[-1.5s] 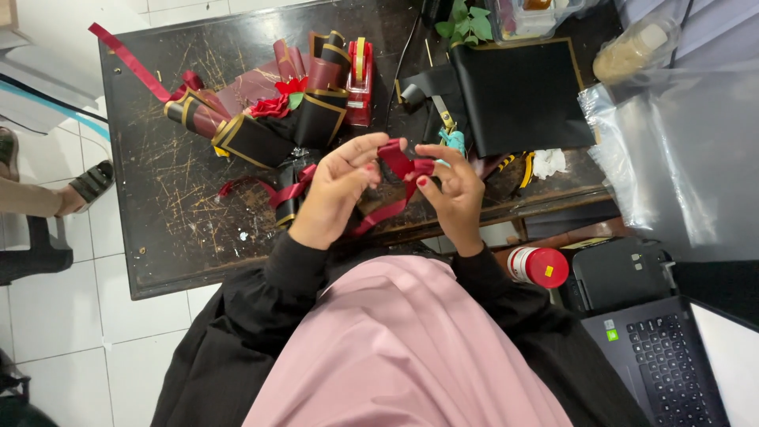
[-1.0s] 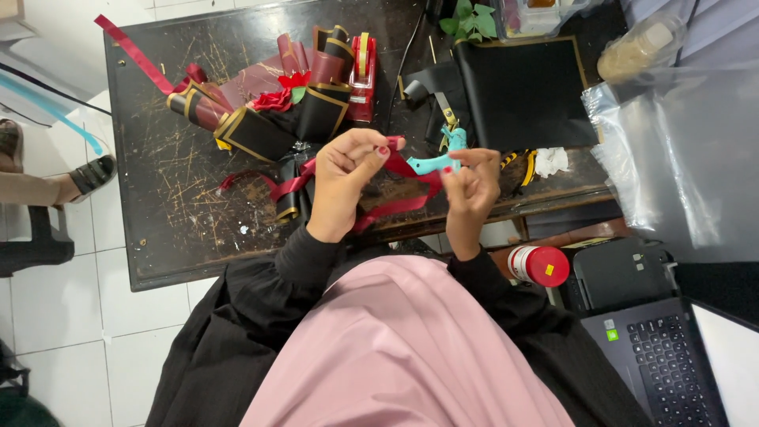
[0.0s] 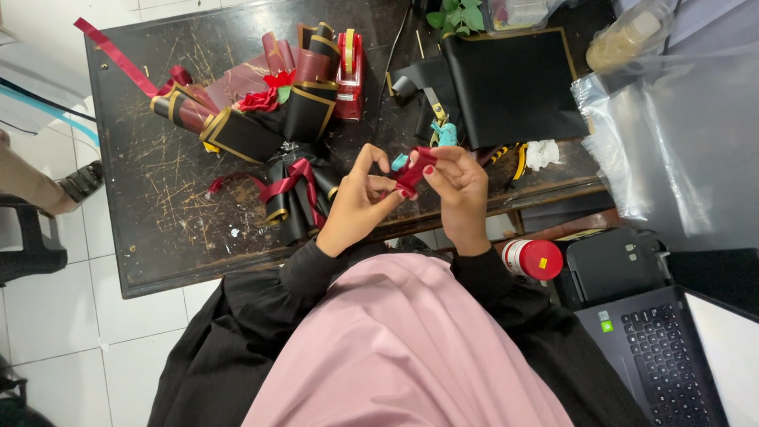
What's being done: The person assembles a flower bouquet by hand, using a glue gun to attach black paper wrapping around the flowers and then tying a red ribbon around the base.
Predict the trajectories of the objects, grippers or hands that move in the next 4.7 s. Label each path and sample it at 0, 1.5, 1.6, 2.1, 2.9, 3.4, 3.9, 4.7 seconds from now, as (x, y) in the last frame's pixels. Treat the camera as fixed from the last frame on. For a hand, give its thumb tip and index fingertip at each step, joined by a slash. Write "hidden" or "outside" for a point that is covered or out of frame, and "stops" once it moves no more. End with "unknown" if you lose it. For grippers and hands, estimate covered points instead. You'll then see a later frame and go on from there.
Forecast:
red satin ribbon: (412, 172) (400, 179) (411, 181) (409, 176) (386, 161) (358, 154) (332, 138) (333, 149)
left hand: (404, 193)/(390, 172) (403, 182)/(397, 159) (411, 200)/(421, 180) (359, 154)/(419, 184) (308, 128)/(379, 149) (320, 127)/(346, 114) (297, 95)/(313, 123) (322, 120)/(327, 113)
right hand: (423, 164)/(428, 150) (402, 176)/(398, 168) (411, 169)/(403, 153) (427, 161)/(418, 131) (401, 188)/(405, 157) (402, 218)/(389, 182) (392, 235)/(382, 225) (424, 187)/(405, 176)

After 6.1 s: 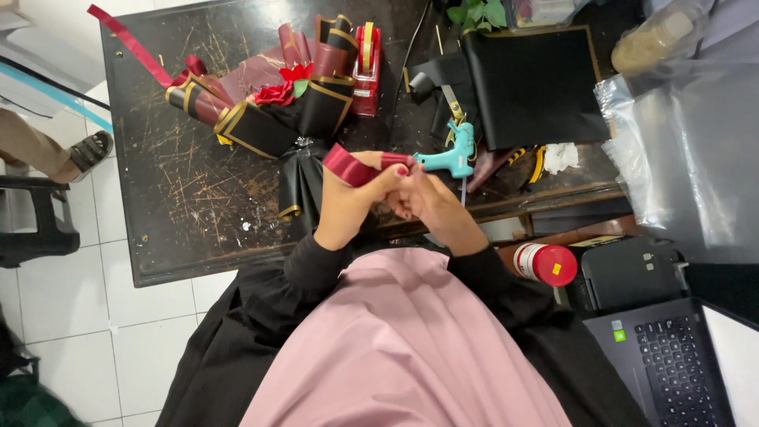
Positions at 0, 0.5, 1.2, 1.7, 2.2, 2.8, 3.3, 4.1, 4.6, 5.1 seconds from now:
red satin ribbon: (353, 168) (397, 189) (390, 180) (396, 188) (396, 186) (405, 176) (378, 142) (352, 185) (367, 178) (400, 183)
left hand: (414, 169)/(406, 158) (431, 217)/(419, 198) (384, 176)/(383, 171) (403, 188)/(406, 180) (403, 195)/(405, 188) (389, 193)/(389, 185) (403, 136)/(391, 123) (354, 168)/(397, 117) (346, 145)/(398, 118) (355, 175)/(421, 176)
right hand: (412, 166)/(379, 183) (448, 131)/(434, 131) (525, 121)/(532, 105) (395, 188)/(367, 173) (387, 197)/(387, 195) (407, 161)/(401, 151) (374, 193)/(372, 189) (389, 219)/(400, 224) (408, 200)/(410, 195) (444, 168)/(436, 157)

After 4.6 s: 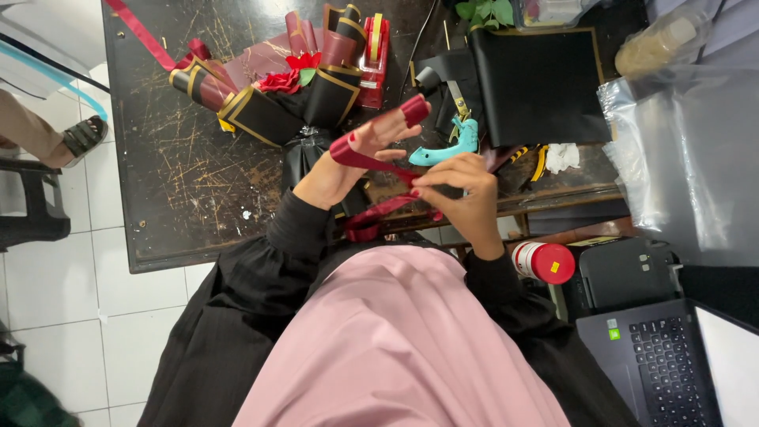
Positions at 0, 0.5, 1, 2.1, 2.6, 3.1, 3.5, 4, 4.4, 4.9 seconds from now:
red satin ribbon: (374, 164) (406, 172) (425, 173) (405, 175) (420, 181) (409, 142) (407, 145) (400, 156) (379, 127) (403, 131)
left hand: (355, 129)/(407, 105) (362, 160)/(427, 166) (413, 192)/(435, 187) (395, 184)/(404, 168) (385, 231)/(436, 197) (416, 158)/(421, 172) (397, 125)/(406, 113) (389, 142)/(396, 123) (408, 139)/(380, 64) (426, 160)/(403, 107)
right hand: (413, 188)/(416, 183) (449, 159)/(442, 147) (452, 135)/(442, 110) (477, 96)/(532, 45) (472, 86)/(539, 50) (410, 138)/(475, 81) (424, 186)/(434, 170) (423, 230)/(415, 230) (444, 237)/(429, 232) (424, 174)/(405, 173)

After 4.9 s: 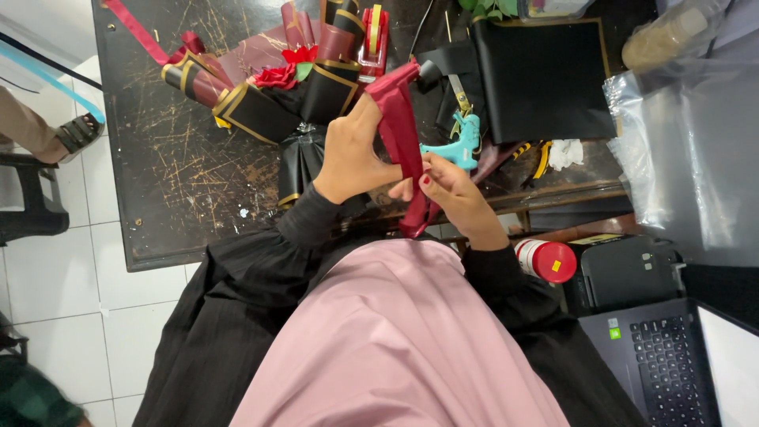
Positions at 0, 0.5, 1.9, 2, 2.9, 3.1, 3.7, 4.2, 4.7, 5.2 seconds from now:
red satin ribbon: (401, 130) (384, 122) (410, 171) (399, 157) (400, 159) (406, 186) (411, 165) (380, 161) (412, 168) (424, 161)
left hand: (425, 160)/(400, 105) (394, 149)/(371, 90) (398, 262)/(419, 172) (407, 242)/(416, 146) (417, 217)/(426, 119) (413, 251)/(433, 156) (409, 237)/(422, 172) (418, 216)/(419, 142) (435, 207)/(425, 134) (432, 208)/(431, 146)
right hand: (423, 176)/(403, 174) (406, 186)/(401, 187) (501, 117)/(491, 84) (489, 144)/(484, 106) (399, 179)/(403, 184) (425, 144)/(413, 127) (447, 113)/(425, 84) (371, 165)/(367, 156) (400, 164)/(452, 118) (397, 160)/(406, 151)

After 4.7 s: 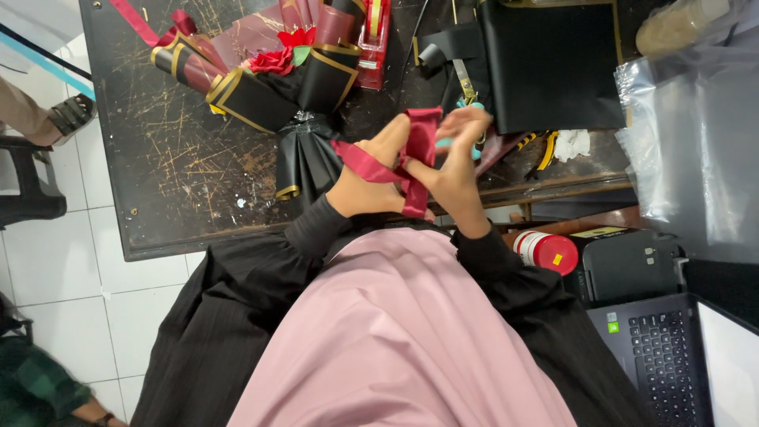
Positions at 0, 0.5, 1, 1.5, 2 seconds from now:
red satin ribbon: (415, 163) (427, 154) (421, 162) (406, 182) (376, 148)
left hand: (437, 205)/(429, 128) (435, 203)/(435, 140) (441, 203)/(438, 130) (421, 251)/(420, 128) (396, 208)/(365, 106)
right hand: (402, 157)/(457, 110) (399, 153)/(409, 144) (411, 157)/(407, 141) (436, 186)/(438, 198) (535, 179)/(528, 184)

